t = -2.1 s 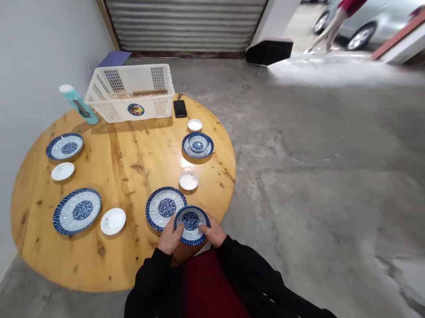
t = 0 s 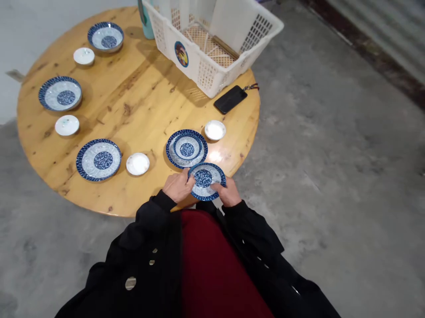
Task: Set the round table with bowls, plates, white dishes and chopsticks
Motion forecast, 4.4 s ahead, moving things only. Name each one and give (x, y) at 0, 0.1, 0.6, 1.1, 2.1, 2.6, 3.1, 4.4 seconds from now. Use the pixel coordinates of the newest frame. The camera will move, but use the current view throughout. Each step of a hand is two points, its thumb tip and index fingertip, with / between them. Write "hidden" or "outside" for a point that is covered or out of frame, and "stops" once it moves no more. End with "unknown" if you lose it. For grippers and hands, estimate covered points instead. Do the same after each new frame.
stack of blue patterned bowls: (207, 181) (203, 170) (189, 147) (184, 145) (182, 145) (186, 149) (212, 173) (313, 100)
left hand: (192, 176)/(190, 174) (188, 168)/(186, 167) (177, 148)/(176, 148) (174, 146)/(168, 143) (180, 140)/(174, 143) (185, 146)/(178, 139) (207, 168)/(204, 158) (316, 94)/(295, 90)
right hand: (212, 184)/(208, 178) (210, 173)/(205, 168) (197, 142)/(197, 143) (196, 142)/(194, 134) (186, 146)/(186, 140) (197, 153)/(193, 139) (221, 179)/(217, 166) (314, 102)/(297, 100)

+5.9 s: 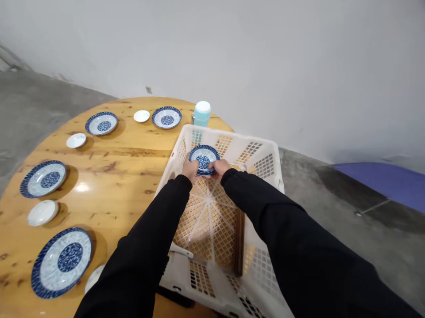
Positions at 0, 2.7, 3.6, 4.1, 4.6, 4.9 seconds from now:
right hand: (207, 168)/(209, 163) outside outside outside outside outside

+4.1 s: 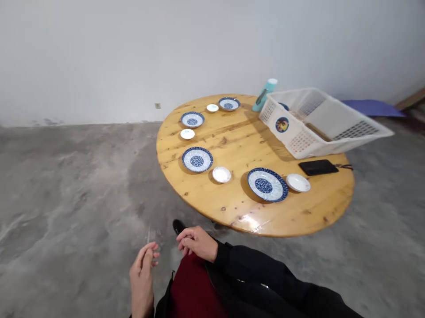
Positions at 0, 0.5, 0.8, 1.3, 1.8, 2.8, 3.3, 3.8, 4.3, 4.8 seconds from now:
blue patterned plate: (229, 104) (229, 104) (229, 104) (229, 104) (229, 104) (229, 104) (231, 104) (215, 108) (196, 113) (193, 121)
left hand: (152, 250)/(155, 248) (115, 193)/(117, 200) (115, 173)/(119, 182) (111, 134)/(116, 142) (138, 118)/(141, 126) (206, 91)/(203, 93) (223, 95)/(221, 96) unknown
right hand: (182, 245)/(177, 243) (140, 185)/(136, 184) (135, 167)/(131, 166) (128, 143)/(127, 143) (144, 127)/(145, 127) (171, 110)/(170, 119) (174, 107)/(172, 116) (181, 108)/(179, 115) (192, 106)/(187, 111) (188, 120)/(183, 121)

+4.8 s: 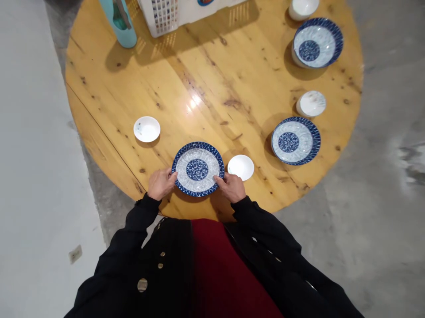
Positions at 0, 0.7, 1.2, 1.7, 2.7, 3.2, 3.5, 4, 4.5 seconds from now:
blue patterned plate: (197, 169) (197, 167) (194, 164) (195, 187) (337, 254) (349, 193) (330, 161) (296, 140) (286, 142)
left hand: (175, 173)/(172, 183) (177, 167)/(170, 177) (181, 157)/(178, 161) (184, 181)/(181, 182) (350, 256)/(339, 255) (364, 196)/(352, 202) (341, 166)/(335, 174) (298, 149)/(296, 151) (288, 150)/(277, 149)

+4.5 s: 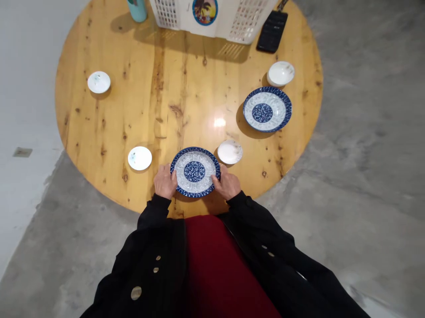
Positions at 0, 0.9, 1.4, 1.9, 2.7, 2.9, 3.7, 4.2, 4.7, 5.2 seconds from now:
blue patterned plate: (195, 172) (191, 169) (187, 183) (207, 203) (340, 245) (341, 234) (335, 142) (293, 102) (271, 106) (265, 107)
left hand: (174, 171)/(172, 167) (177, 162)/(175, 164) (174, 176)/(174, 175) (195, 191)/(196, 188) (341, 234)/(317, 227) (335, 219)/(316, 218) (308, 140)/(303, 145) (272, 113)/(276, 117) (255, 116)/(255, 120) (248, 117)/(240, 118)
right hand: (213, 176)/(218, 166) (206, 170)/(208, 168) (205, 184)/(206, 182) (225, 213)/(224, 204) (364, 256)/(343, 242) (367, 245)/(344, 232) (362, 136)/(346, 138) (313, 89)/(302, 95) (287, 92)/(281, 91) (282, 90)/(270, 82)

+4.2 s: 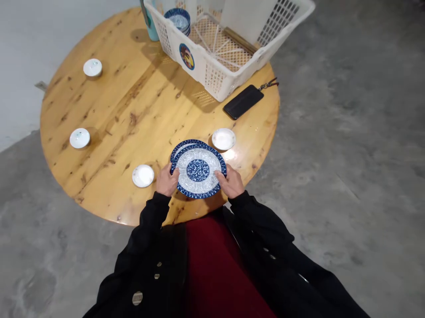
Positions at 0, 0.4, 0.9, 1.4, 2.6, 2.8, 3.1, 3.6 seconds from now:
blue patterned plate: (199, 171) (192, 164) (188, 162) (188, 161) (233, 192) (244, 206) (263, 212) (341, 177)
left hand: (177, 169)/(176, 174) (172, 164)/(174, 167) (170, 161)/(167, 157) (173, 157)/(171, 157) (215, 181)/(211, 178) (225, 192)/(221, 185) (247, 195)/(241, 190) (327, 158)/(313, 160)
right hand: (216, 171)/(216, 170) (209, 161)/(213, 157) (206, 157)/(209, 145) (201, 157)/(204, 157) (256, 188)/(249, 180) (266, 208)/(259, 199) (286, 217)/(275, 206) (372, 176)/(348, 171)

